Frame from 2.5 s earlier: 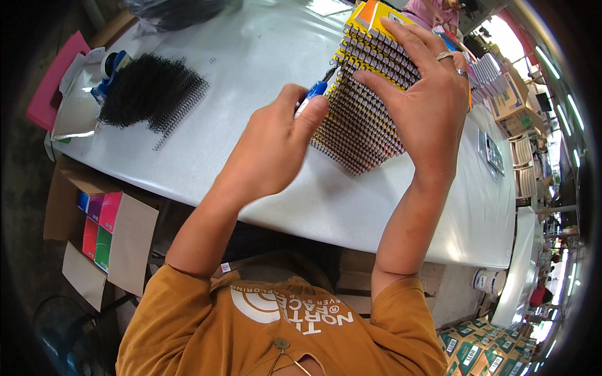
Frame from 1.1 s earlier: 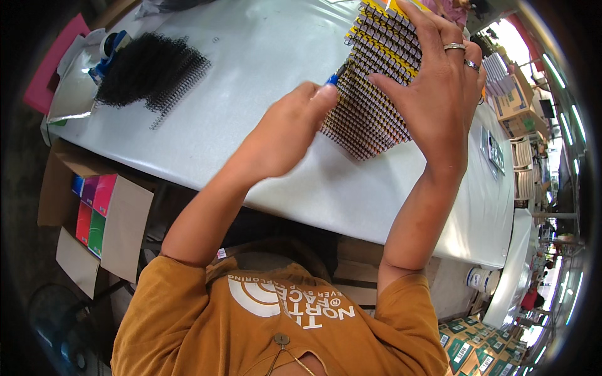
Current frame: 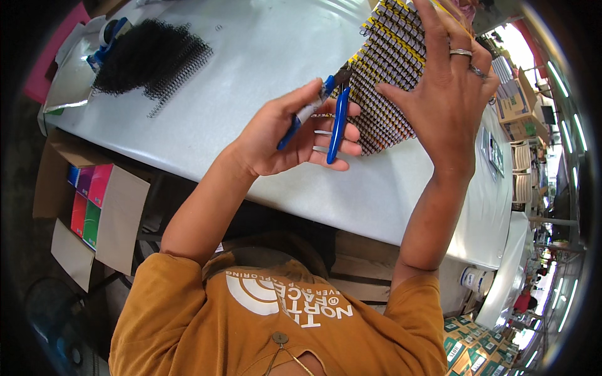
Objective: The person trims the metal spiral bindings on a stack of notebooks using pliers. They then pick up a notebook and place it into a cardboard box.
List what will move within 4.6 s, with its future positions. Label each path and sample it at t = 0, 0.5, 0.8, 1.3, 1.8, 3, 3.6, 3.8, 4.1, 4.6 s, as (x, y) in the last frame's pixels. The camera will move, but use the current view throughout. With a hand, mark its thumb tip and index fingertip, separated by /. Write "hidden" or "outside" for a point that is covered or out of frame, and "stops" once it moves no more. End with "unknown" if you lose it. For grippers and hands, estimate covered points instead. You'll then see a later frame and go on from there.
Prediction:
blue-handled cutting pliers: (329, 100) (326, 98) (333, 91) (323, 106) (315, 109) (320, 116) (312, 119) (317, 114) (308, 123) (313, 126)
left hand: (317, 79)/(354, 111) (311, 74)/(357, 111) (332, 93)/(336, 107) (317, 85)/(345, 116) (309, 88)/(340, 120) (311, 99)/(342, 132) (311, 107)/(326, 129) (320, 116)/(318, 127) (307, 108)/(319, 129) (298, 109)/(337, 132)

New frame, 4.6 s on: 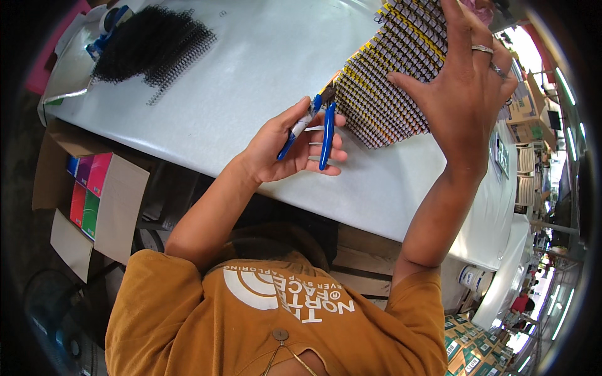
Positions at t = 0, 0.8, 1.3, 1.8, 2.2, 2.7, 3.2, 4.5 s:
blue-handled cutting pliers: (318, 116) (318, 101) (305, 114) (306, 120) (306, 121) (311, 109) (311, 105) (294, 118)
stack of yellow spiral notebooks: (399, 68) (408, 72) (403, 75) (400, 80) (400, 82) (398, 83) stops
left hand: (302, 97)/(343, 122) (316, 108)/(320, 124) (300, 97)/(318, 124) (290, 99)/(332, 127) (302, 102)/(321, 129) (313, 113)/(308, 125) (309, 112)/(302, 126) (288, 101)/(317, 128)
right hand: (412, 76)/outside (426, 133)/(487, 112) (366, 142)/(402, 103) (365, 128)/(403, 101) (366, 127)/(412, 100) (362, 130)/(408, 101) (359, 132)/(396, 103) (357, 134)/(388, 104)

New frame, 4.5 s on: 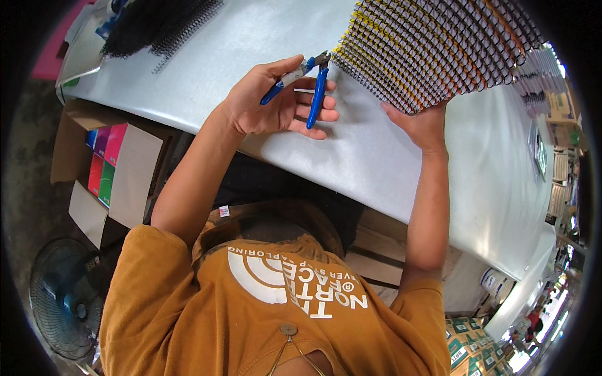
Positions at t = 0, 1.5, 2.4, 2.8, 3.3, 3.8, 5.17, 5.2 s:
blue-handled cutting pliers: (309, 77) (308, 75) (310, 75) (312, 81) (310, 79) (326, 63) (238, 40) (238, 40)
stack of yellow spiral notebooks: (428, 45) (429, 44) (429, 45) (428, 46) (429, 44) (429, 44) (443, 33) (439, 28)
left hand: (301, 58)/(336, 89) (313, 57)/(329, 88) (315, 56)/(328, 92) (315, 57)/(325, 93) (310, 56)/(331, 91) (332, 71)/(311, 96) (384, 71)/(348, 47) (379, 64)/(346, 44)
right hand: (386, 103)/(421, 70) (388, 99)/(431, 68) (388, 100)/(437, 72) (387, 100)/(433, 70) (387, 99)/(434, 70) (387, 100)/(435, 70) (386, 110)/(414, 74) (381, 105)/(412, 70)

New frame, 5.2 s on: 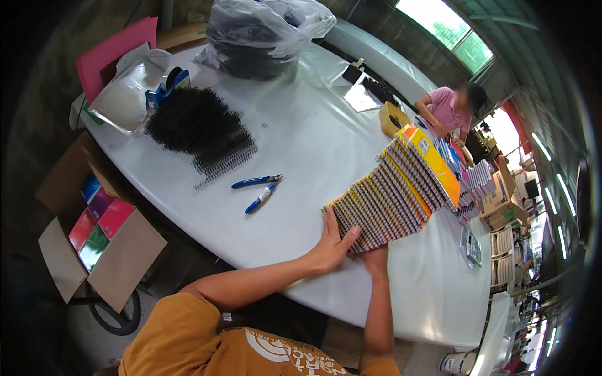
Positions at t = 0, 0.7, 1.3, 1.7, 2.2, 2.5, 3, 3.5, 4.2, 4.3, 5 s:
stack of yellow spiral notebooks: (393, 195) (336, 114) (329, 112) (326, 106) (331, 97) (331, 96) (317, 102) (347, 112) (350, 117) stops
left hand: (354, 228)/(330, 207) (298, 106)/(312, 120) (288, 102)/(303, 113) (281, 93)/(285, 95) (328, 53)/(322, 56) (325, 52)/(322, 49) (286, 100)/(301, 111) (313, 108)/(323, 117) (193, 155)/(176, 130) (114, 222)/(88, 207) (119, 262)/(93, 251)
right hand: (346, 249)/(369, 222) (304, 172)/(334, 159) (343, 135)/(338, 129) (360, 129)/(351, 116) (367, 78)/(371, 75) (362, 80)/(370, 77) (347, 141)/(337, 132) (353, 147)/(347, 136) (375, 153)/(389, 150) (353, 150)/(383, 142) (212, 237)/(195, 204)

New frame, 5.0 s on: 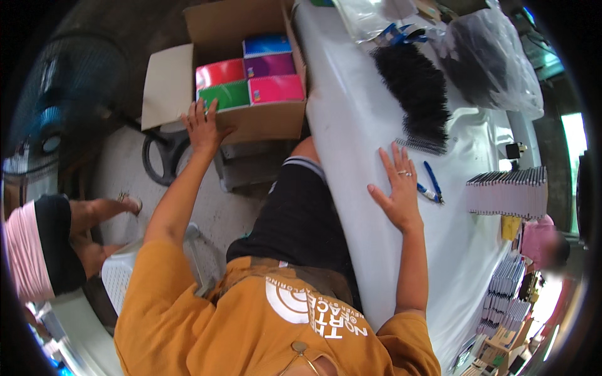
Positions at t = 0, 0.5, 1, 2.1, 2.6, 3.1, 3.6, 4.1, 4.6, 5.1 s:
stack of blue unbound notebooks: (266, 46) (266, 46) (266, 46) (272, 32) (264, 45) (239, 56) (245, 51) (223, 32) (245, 58) (470, 208)
left hand: (232, 129)/(215, 100) (229, 131)/(213, 102) (241, 43)/(227, 53) (274, 28)/(272, 43) (256, 41)/(259, 53) (230, 49)/(234, 61) (235, 43)/(240, 56) (194, 26)/(210, 33) (198, 68)/(236, 66) (478, 179)/(468, 186)
right hand: (373, 189)/(384, 152) (307, 92)/(308, 55) (314, 42)/(310, 22) (308, 48)/(306, 20) (308, 48)/(305, 20) (305, 47)/(304, 20) (305, 48)/(304, 20) (303, 49)/(302, 22) (345, 25)/(309, 33) (489, 243)/(467, 224)

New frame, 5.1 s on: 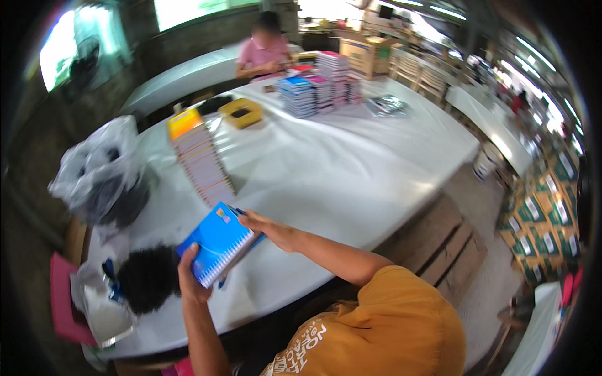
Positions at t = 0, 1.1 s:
stack of blue unbound notebooks: (219, 244) (223, 228)
left hand: (193, 247)/(206, 241) (222, 252)/(241, 261)
right hand: (239, 222)/(242, 216) (212, 179)/(206, 197)

